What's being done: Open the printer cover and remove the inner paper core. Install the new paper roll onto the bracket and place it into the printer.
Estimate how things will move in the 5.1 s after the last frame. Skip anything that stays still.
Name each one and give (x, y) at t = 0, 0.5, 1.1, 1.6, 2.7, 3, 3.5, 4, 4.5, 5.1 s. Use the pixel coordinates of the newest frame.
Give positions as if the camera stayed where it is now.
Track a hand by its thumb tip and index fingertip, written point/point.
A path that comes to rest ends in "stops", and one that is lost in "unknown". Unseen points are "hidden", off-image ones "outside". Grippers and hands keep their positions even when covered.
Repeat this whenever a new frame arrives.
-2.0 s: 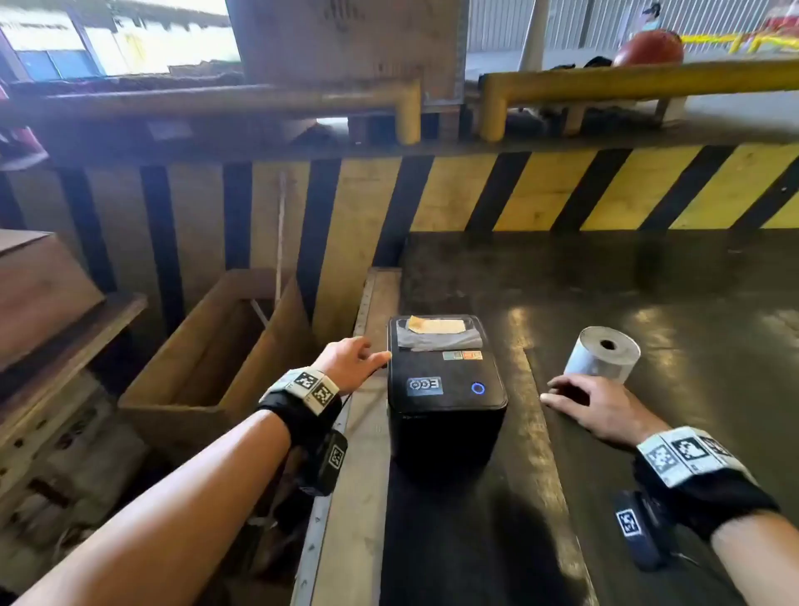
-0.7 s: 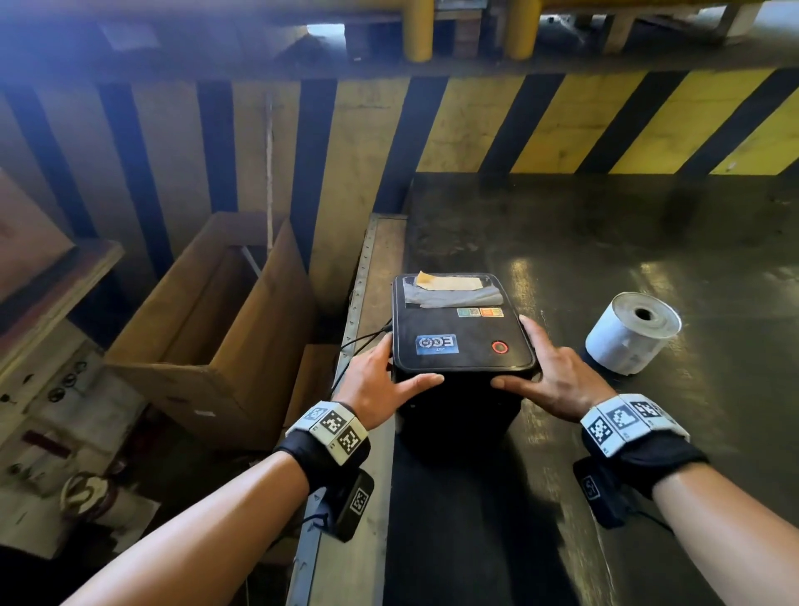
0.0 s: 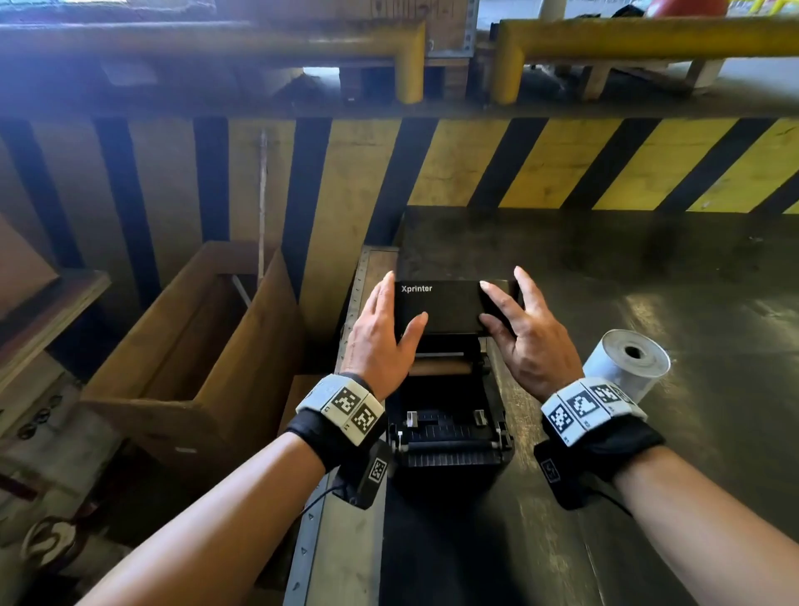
black printer cover: (449, 312) (440, 273) stops
brown cardboard core: (439, 366) (439, 366) (439, 366) (439, 365) (644, 436) (662, 465) (677, 499) (666, 478) (609, 521) (605, 533)
black roll spindle: hidden hidden hidden (455, 366) (667, 439) (683, 466) (697, 492) (688, 470) (717, 507) (698, 518)
black spindle end plate: hidden hidden hidden (407, 363) (591, 430) (588, 462) (559, 497) hidden hidden hidden
left hand: (422, 315)/(392, 274) (425, 269)/(405, 232) (404, 306)/(375, 272) (407, 368)/(404, 348) (611, 436)/(604, 427) (595, 468)/(591, 480) (560, 519)/(536, 493) (656, 504)/(632, 466) (602, 539)/(581, 507) (605, 509)/(573, 472)
right hand: (483, 319)/(483, 285) (463, 257)/(468, 233) (484, 310)/(507, 287) (465, 383)/(470, 351) (694, 439)/(685, 439) (717, 463)/(710, 473) (725, 482)/(722, 491) (710, 457)/(709, 468) (747, 492)/(767, 525) (730, 474)/(739, 488)

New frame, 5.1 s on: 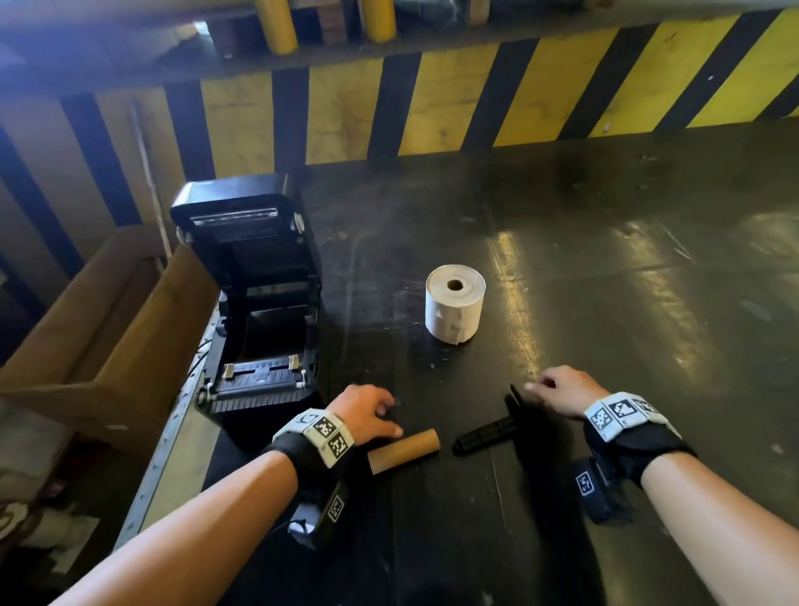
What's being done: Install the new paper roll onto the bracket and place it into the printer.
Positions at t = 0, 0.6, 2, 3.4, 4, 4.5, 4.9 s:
black roll spindle: (499, 429) (495, 431) (495, 431) (495, 431) (515, 422) (504, 271) (454, 271)
white paper roll: (454, 304) (450, 300) (407, 328) (423, 364) (416, 345) (372, 284) (353, 287)
left hand: (401, 430)/(391, 401) (445, 332)/(441, 303) (397, 320)/(379, 290) (418, 362)/(405, 324) (414, 345)/(396, 306) (352, 289)/(344, 245) (323, 295)/(332, 241)
right hand: (523, 386)/(535, 398) (433, 313)/(456, 276) (438, 310)/(437, 303) (517, 367)/(526, 369) (532, 413)/(539, 399) (521, 271)/(538, 267) (467, 276)/(486, 255)

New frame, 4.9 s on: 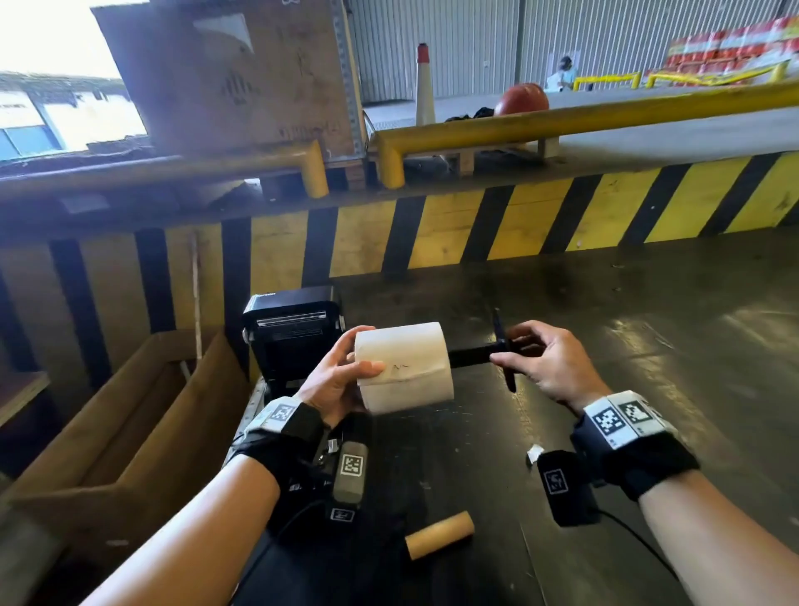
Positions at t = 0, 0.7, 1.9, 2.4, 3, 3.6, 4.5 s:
black roll spindle: (479, 354) (468, 380) (527, 468) (514, 456) (441, 380) (412, 359) (307, 388)
black spindle end plate: hidden hidden hidden (402, 505) (370, 368) (344, 350) (230, 405)
white paper roll: (403, 367) (422, 384) (508, 470) (493, 458) (425, 377) (389, 358) (270, 403)
left hand: (385, 372)/(384, 334) (399, 389)/(399, 348) (405, 529)/(397, 502) (395, 492)/(399, 488) (367, 360)/(376, 349) (339, 339)/(355, 331) (257, 392)/(265, 383)
right hand: (490, 356)/(502, 341) (462, 338)/(436, 359) (521, 448)/(518, 445) (506, 436)/(507, 431) (442, 358)/(435, 364) (402, 342)/(403, 338) (266, 382)/(291, 366)

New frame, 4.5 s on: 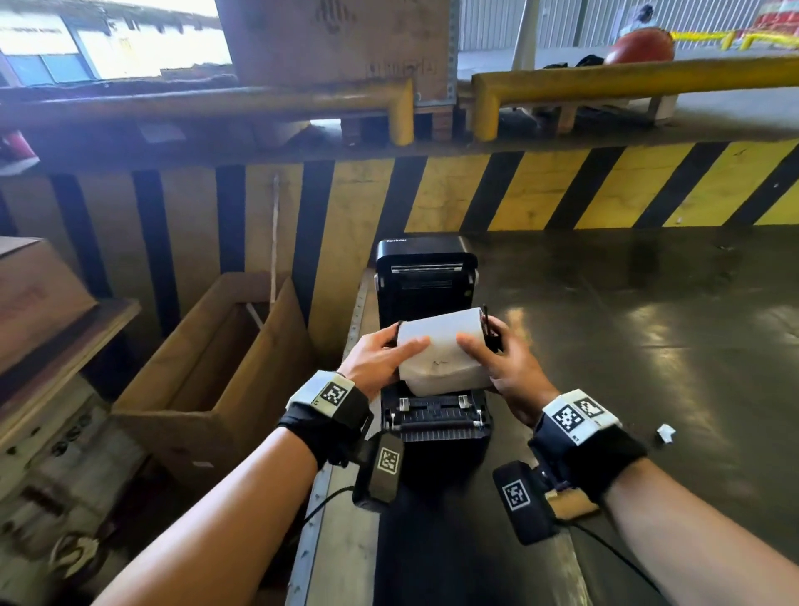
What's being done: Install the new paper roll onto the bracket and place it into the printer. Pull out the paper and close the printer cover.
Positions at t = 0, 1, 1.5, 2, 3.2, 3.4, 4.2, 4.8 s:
black roll spindle: (478, 341) (459, 337) (461, 350) (462, 356) hidden hidden hidden hidden
black spindle end plate: (399, 350) (388, 338) (395, 354) (397, 359) hidden hidden hidden hidden
white paper roll: (442, 352) (425, 348) (430, 364) (430, 370) stops
left hand: (427, 339)/(427, 332) (418, 353)/(397, 313) (419, 368)/(395, 326) (418, 372)/(397, 336) (408, 387)/(401, 398) (410, 392)/(402, 400) (407, 390)/(403, 393) (399, 378)/(387, 381)
right hand: (456, 330)/(459, 317) (460, 336)/(457, 332) (463, 354)/(460, 349) (463, 359)/(460, 356) (453, 386)/(459, 390) stops

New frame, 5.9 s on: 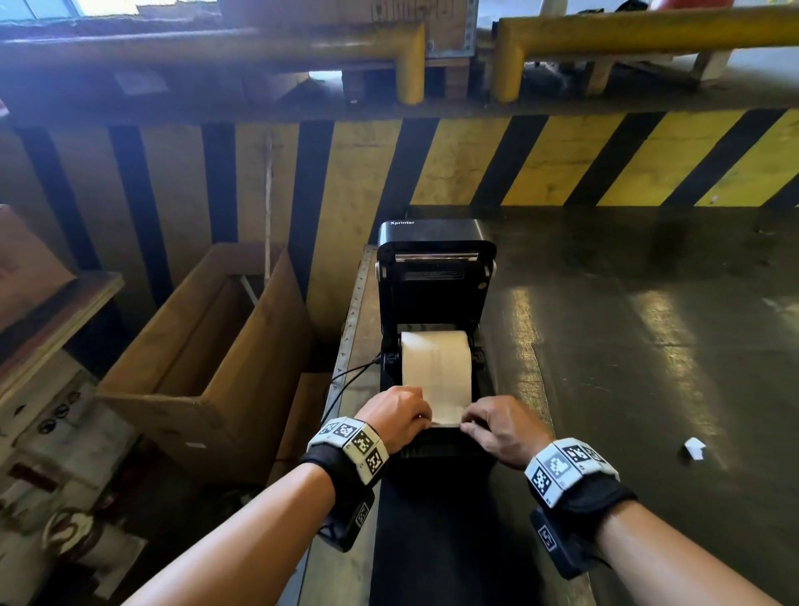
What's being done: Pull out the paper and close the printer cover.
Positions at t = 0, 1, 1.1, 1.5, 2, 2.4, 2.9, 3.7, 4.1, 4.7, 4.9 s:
black printer cover: (434, 269) (434, 269) (434, 269) (434, 269) (434, 275) (436, 275) (445, 273) (447, 360) (448, 365) stops
left hand: (430, 418)/(428, 419) (425, 479)/(423, 473) (426, 489)/(422, 486) (421, 504)/(421, 506) (397, 281)/(381, 261) (412, 224)/(384, 217) (416, 248)/(392, 234) (428, 432)/(396, 356) (431, 420)/(396, 361) stops
right hand: (460, 423)/(461, 423) (481, 491)/(482, 491) (482, 493)/(482, 491) (486, 505)/(487, 503) (494, 336)/(497, 329) (477, 225)/(493, 219) (472, 256)/(493, 234) (473, 428)/(507, 371) (465, 426)/(500, 378) stops

